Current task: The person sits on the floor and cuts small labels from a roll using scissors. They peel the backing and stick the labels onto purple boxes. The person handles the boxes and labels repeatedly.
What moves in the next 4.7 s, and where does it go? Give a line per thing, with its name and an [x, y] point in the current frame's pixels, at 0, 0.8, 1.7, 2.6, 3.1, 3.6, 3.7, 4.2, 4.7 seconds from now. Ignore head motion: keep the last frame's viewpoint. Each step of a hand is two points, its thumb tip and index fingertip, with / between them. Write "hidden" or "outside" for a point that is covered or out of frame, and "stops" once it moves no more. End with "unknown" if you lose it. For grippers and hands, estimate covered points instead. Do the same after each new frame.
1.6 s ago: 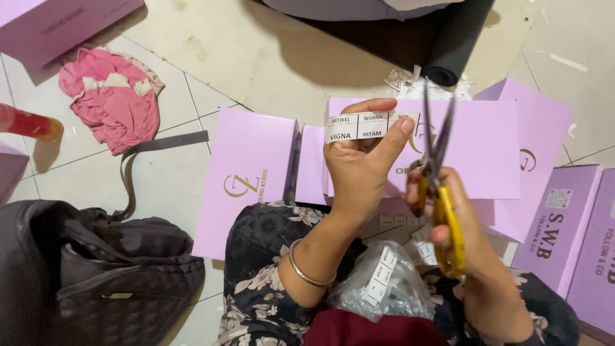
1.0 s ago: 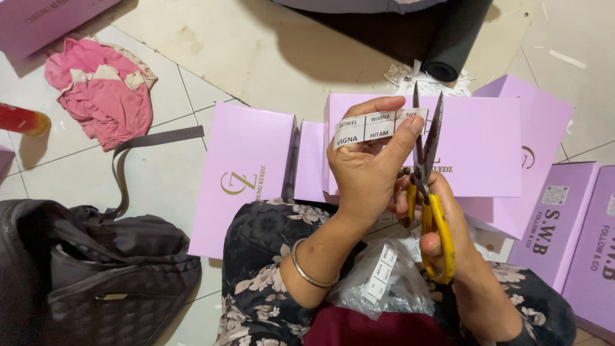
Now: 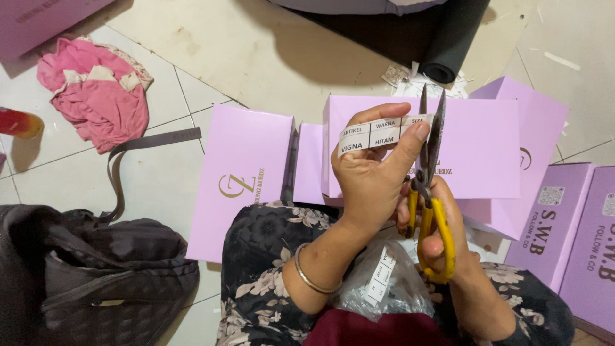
yellow-handled scissors: [424, 186] [426, 185] [427, 186] [456, 181] [455, 179] [457, 180] [457, 180] [455, 177] [457, 173]
white printed label: [384, 133] [387, 131] [386, 129] [410, 98] [412, 95] [415, 96] [416, 96] [418, 96] [417, 88]
left hand: [421, 130]/[406, 109] [420, 128]/[408, 111] [420, 127]/[408, 112] [425, 133]/[415, 86] [430, 131]/[416, 90] [433, 133]/[414, 83] [432, 133]/[414, 84] [432, 130]/[412, 78] [436, 128]/[424, 88]
right hand: [438, 249]/[405, 189] [438, 248]/[407, 189] [437, 233]/[406, 192] [476, 234]/[445, 186] [481, 227]/[439, 182] [484, 231]/[436, 184] [483, 230]/[436, 185] [482, 224]/[436, 186] [478, 216]/[438, 179]

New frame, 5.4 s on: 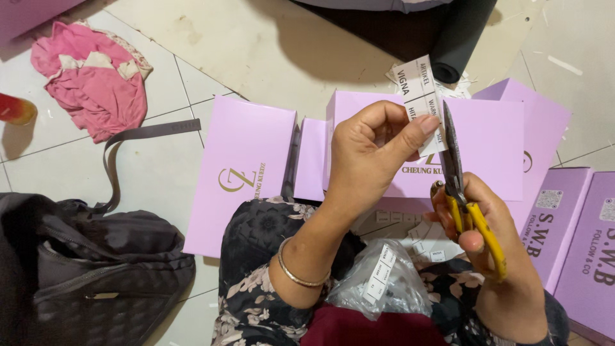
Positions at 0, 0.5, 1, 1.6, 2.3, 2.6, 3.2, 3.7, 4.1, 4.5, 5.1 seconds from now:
yellow-handled scissors: [456, 192] [455, 189] [455, 186] [451, 186] [454, 187] [454, 188] [454, 185] [451, 185] [453, 185] [453, 186] [467, 173]
white printed label: [423, 107] [424, 105] [425, 104] [426, 110] [433, 120] [432, 122] [436, 126] [436, 127] [438, 129] [438, 129] [458, 116]
left hand: [428, 123]/[422, 133] [428, 122]/[421, 134] [428, 119]/[422, 133] [434, 126]/[429, 135] [436, 136]/[430, 146] [436, 137]/[429, 148] [440, 142]/[431, 153] [442, 143]/[433, 154] [441, 144]/[433, 153] [443, 145]/[433, 158] [460, 131]/[447, 147]
right hand: [480, 241]/[442, 201] [473, 231]/[432, 187] [471, 228]/[438, 195] [473, 229]/[434, 193] [476, 231]/[430, 189] [474, 229]/[431, 192] [475, 225]/[428, 189] [476, 223]/[424, 185] [478, 227]/[424, 182] [475, 225]/[424, 185] [492, 210]/[444, 183]

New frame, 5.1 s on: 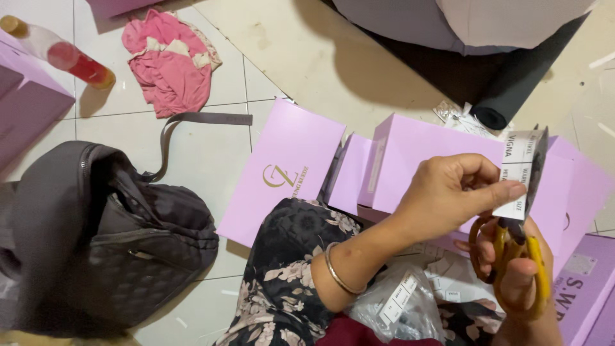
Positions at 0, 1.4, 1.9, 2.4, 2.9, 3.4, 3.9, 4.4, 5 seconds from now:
yellow-handled scissors: [512, 228] [488, 245] [483, 242] [484, 242] [491, 238] [500, 240] [521, 244] [548, 236] [509, 226]
white printed label: [517, 174] [481, 191] [478, 189] [477, 190] [486, 186] [496, 186] [514, 184] [533, 172] [510, 169]
left hand: [517, 189]/[500, 199] [486, 168]/[483, 169] [478, 159]/[475, 158] [479, 155]/[477, 156] [488, 151]/[485, 159] [499, 152]/[493, 160] [514, 151]/[511, 161] [527, 140]/[526, 150] [510, 131]/[503, 142]
right hand: [537, 268]/[484, 231] [503, 286]/[461, 244] [496, 282]/[450, 231] [500, 279]/[453, 238] [503, 276]/[459, 229] [515, 270]/[471, 236] [539, 283]/[488, 239] [576, 279]/[513, 244] [523, 263]/[477, 231]

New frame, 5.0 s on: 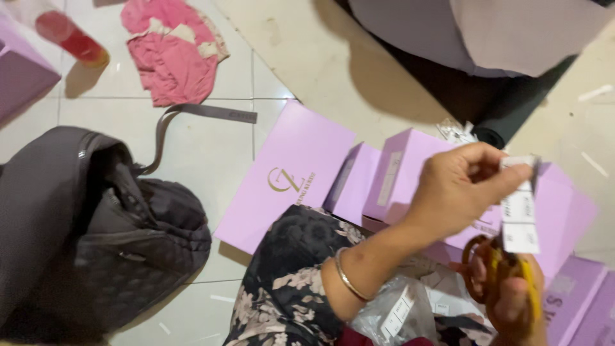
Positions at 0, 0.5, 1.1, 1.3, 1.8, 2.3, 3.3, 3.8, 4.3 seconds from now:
yellow-handled scissors: [509, 252] [505, 274] [501, 262] [504, 256] [500, 247] [493, 235] [537, 265] [582, 276] [582, 276]
white printed label: [519, 206] [505, 225] [504, 214] [510, 209] [513, 200] [487, 184] [477, 171] [497, 231] [497, 225]
left hand: [523, 174]/[514, 181] [511, 189]/[506, 191] [512, 183]/[506, 186] [514, 177]/[505, 182] [518, 164]/[511, 167] [491, 143]/[489, 153] [461, 141]/[464, 135] [491, 207]/[489, 200] [464, 200]/[476, 196]
right hand: [523, 286]/[477, 252] [511, 303]/[465, 262] [509, 291]/[465, 253] [511, 284]/[469, 245] [516, 276]/[474, 239] [515, 280]/[467, 221] [523, 261]/[534, 274] [510, 240]/[499, 233] [523, 242]/[510, 227]

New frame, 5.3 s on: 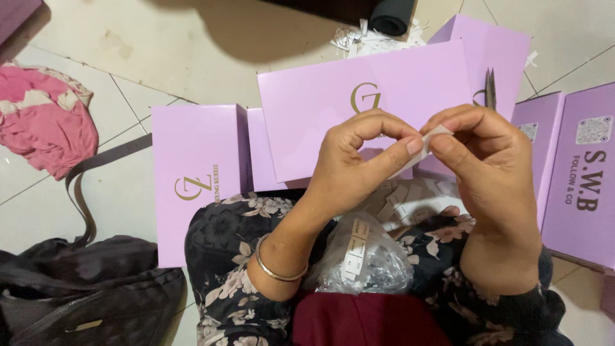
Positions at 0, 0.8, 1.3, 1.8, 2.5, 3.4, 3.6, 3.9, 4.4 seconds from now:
white printed label: [430, 140] [430, 148] [431, 147] [430, 148] [429, 149] [426, 155] stops
left hand: [415, 144]/[415, 145] [407, 154]/[413, 158] [411, 152]/[413, 157] [410, 152]/[412, 156] [408, 151]/[412, 155] [406, 156]/[405, 164] [408, 156]/[400, 166] [404, 158]/[396, 163] [413, 150]/[405, 160]
right hand: [435, 137]/[438, 131] [428, 155]/[423, 133] [426, 154]/[424, 135] [422, 151]/[420, 134] [421, 153]/[418, 131] [418, 161]/[416, 137] [416, 161]/[415, 137] [415, 157]/[415, 133] [432, 151]/[430, 130]

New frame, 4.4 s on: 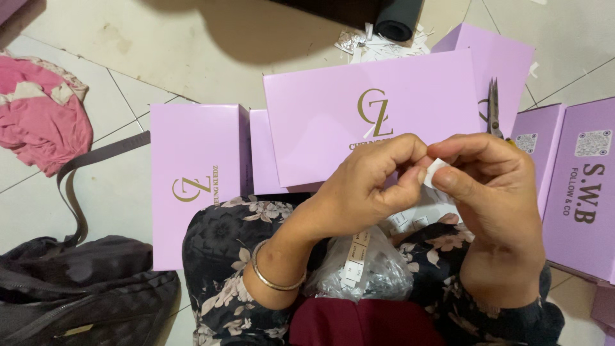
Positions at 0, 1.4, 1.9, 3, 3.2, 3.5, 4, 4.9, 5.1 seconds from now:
white printed label: [433, 172] [445, 164] [441, 171] [434, 176] [442, 175] [439, 178] [443, 153] [412, 135] [410, 135]
left hand: [424, 171]/[415, 180] [422, 170]/[428, 172] [418, 173]/[413, 171] [416, 181]/[420, 178] [421, 181]/[427, 178] [420, 182]/[426, 182] [420, 169]/[417, 167] [439, 178]/[426, 173] [432, 179]/[420, 172]
right hand: [441, 171]/[439, 148] [448, 169]/[463, 151] [436, 173]/[454, 152] [442, 169]/[444, 144] [451, 166]/[454, 141] [445, 179]/[450, 148] [435, 174]/[466, 156] [441, 170]/[454, 176] [434, 175]/[445, 181]

